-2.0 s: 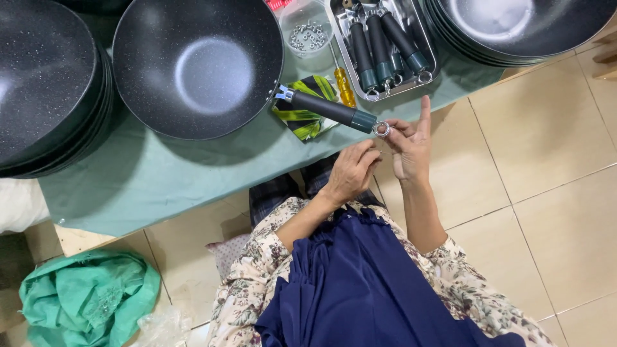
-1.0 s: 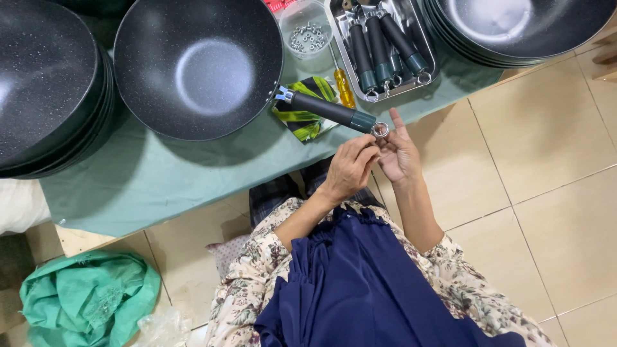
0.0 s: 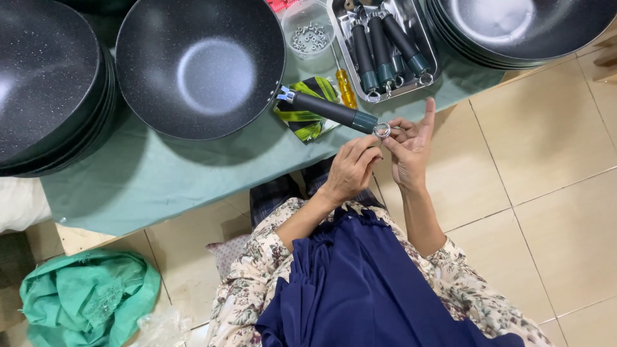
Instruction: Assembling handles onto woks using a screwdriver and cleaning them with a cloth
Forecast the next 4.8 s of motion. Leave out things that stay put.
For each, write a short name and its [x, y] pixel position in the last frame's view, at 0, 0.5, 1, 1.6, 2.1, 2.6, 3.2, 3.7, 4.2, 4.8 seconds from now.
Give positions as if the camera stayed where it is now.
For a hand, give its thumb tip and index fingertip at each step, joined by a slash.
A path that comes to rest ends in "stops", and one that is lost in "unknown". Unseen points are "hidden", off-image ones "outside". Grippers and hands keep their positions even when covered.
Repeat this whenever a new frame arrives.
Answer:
left hand: [381, 156]/[381, 151] [385, 153]/[387, 147] [387, 155]/[390, 153] [382, 153]/[383, 150] [370, 138]/[370, 134] [368, 132]/[373, 129] [380, 137]/[378, 117] [380, 146]/[377, 124] [375, 136]/[377, 132] [377, 138]/[375, 136]
right hand: [382, 136]/[432, 103] [384, 134]/[442, 109] [387, 130]/[439, 106] [388, 136]/[391, 129] [380, 132]/[382, 128] [383, 131]/[389, 115] [382, 134]/[408, 105] [379, 134]/[410, 107] [385, 131]/[399, 113] [382, 135]/[391, 120]

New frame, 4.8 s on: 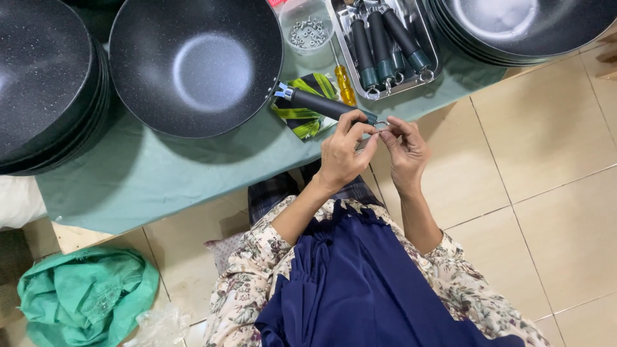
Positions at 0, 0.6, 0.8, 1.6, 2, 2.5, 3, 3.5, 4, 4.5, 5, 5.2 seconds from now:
left hand: [375, 135]/[374, 134] [375, 136]/[372, 136] [375, 136]/[372, 135] [374, 136]/[371, 136] [373, 135]/[371, 136] [372, 137]/[369, 137] [372, 137]/[369, 138] [372, 136]/[370, 137] [374, 133]/[373, 132] [354, 117]/[358, 108] [317, 139]/[305, 115] [302, 133]/[303, 121]
right hand: [381, 132]/[389, 117] [380, 131]/[383, 122] [381, 131]/[382, 122] [381, 132]/[390, 120] [378, 132]/[381, 124] [382, 131]/[394, 119] [380, 133]/[389, 122] [377, 131]/[382, 125] [381, 137]/[400, 118] [403, 107]/[427, 84] [395, 124]/[389, 116] [350, 153]/[343, 148]

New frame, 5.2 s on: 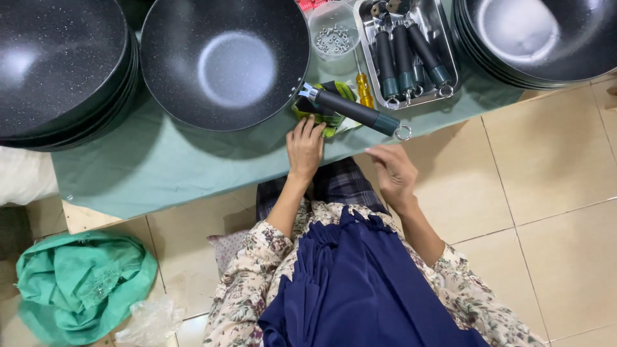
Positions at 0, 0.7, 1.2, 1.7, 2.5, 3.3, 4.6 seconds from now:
green patterned cloth: [328, 110] [315, 159] [361, 117] [327, 107] [318, 105] [320, 107] [354, 127]
left hand: [320, 134]/[323, 123] [310, 166]/[319, 167] [307, 111]/[313, 103] [300, 101]/[309, 101] [296, 102]/[310, 99] [294, 102]/[310, 101] [292, 106]/[309, 106]
right hand: [370, 156]/[365, 150] [310, 181]/[310, 154] [359, 132]/[358, 92] [317, 115]/[308, 75] [323, 119]/[301, 80] [310, 118]/[298, 76] [342, 136]/[333, 101]

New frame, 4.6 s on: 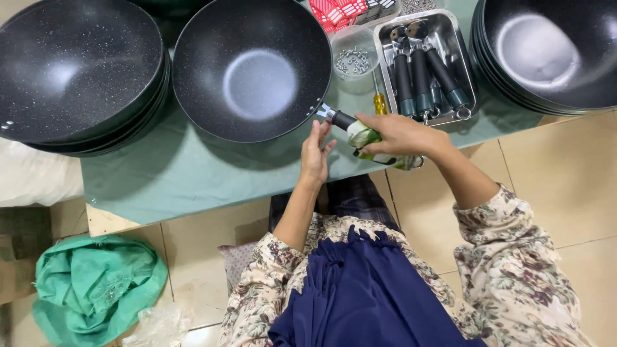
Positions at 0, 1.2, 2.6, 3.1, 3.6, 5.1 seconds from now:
black wok with black and green handle: [253, 67] [259, 73] [269, 89] [272, 94] [307, 128] [303, 122]
green patterned cloth: [376, 144] [308, 204] [296, 89] [256, 121] [317, 157] [277, 156]
left hand: [316, 122]/[331, 122] [272, 162]/[276, 157] [160, 158]/[165, 149] [148, 143]/[158, 138] [173, 143]/[182, 137] [186, 155]/[185, 153]
right hand: [364, 152]/[355, 118] [291, 211]/[279, 172] [294, 113]/[300, 94] [271, 148]/[247, 137] [319, 183]/[304, 169] [300, 178]/[269, 172]

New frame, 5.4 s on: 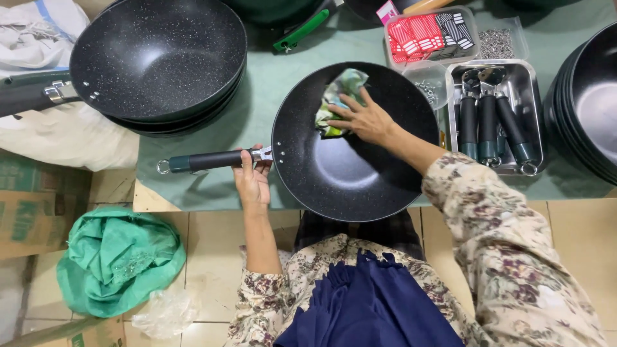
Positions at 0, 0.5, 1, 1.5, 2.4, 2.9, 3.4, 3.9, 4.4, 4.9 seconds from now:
green patterned cloth: [339, 101] [392, 112] [337, 120] [394, 149] [347, 196] [340, 178] [327, 127] [322, 139] [367, 138] [386, 86]
left hand: [242, 153]/[240, 150] [258, 167]/[220, 171] [281, 160]/[279, 144] [269, 165]/[271, 149] [257, 176]/[263, 159] [353, 207]/[350, 198] [332, 162]/[319, 146] [331, 146]/[312, 135] [372, 159]/[378, 139] [390, 103]/[398, 77]
right hand: [351, 127]/[328, 123] [390, 139]/[381, 127] [326, 148]/[318, 125] [382, 182]/[373, 165] [334, 211]/[323, 206] [365, 181]/[362, 173] [416, 167]/[415, 163] [417, 168]/[416, 165] [418, 168]/[415, 165] [436, 169]/[444, 141]

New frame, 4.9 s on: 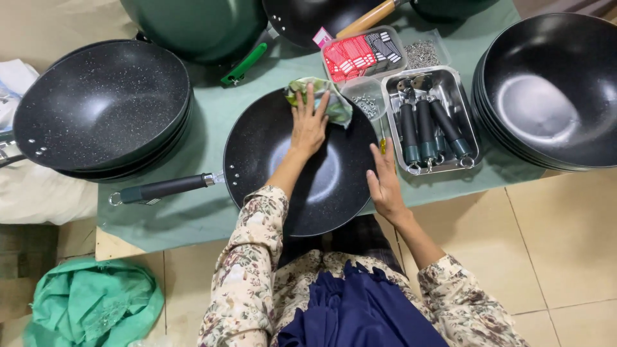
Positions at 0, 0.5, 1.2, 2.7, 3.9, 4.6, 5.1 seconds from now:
green patterned cloth: [320, 101] [328, 197] [326, 180] [224, 170] [341, 139] [243, 116] [296, 95]
left hand: [327, 117]/[328, 92] [329, 215]/[338, 203] [330, 201]/[339, 182] [198, 190]/[204, 183] [194, 187]/[203, 187] [196, 192]/[205, 189] [195, 193]/[203, 191]
right hand: [370, 172]/[371, 145] [371, 169]/[382, 142] [372, 170]/[375, 143] [221, 187]/[213, 154] [342, 162]/[332, 150] [253, 132]/[215, 131] [299, 92]/[295, 86]

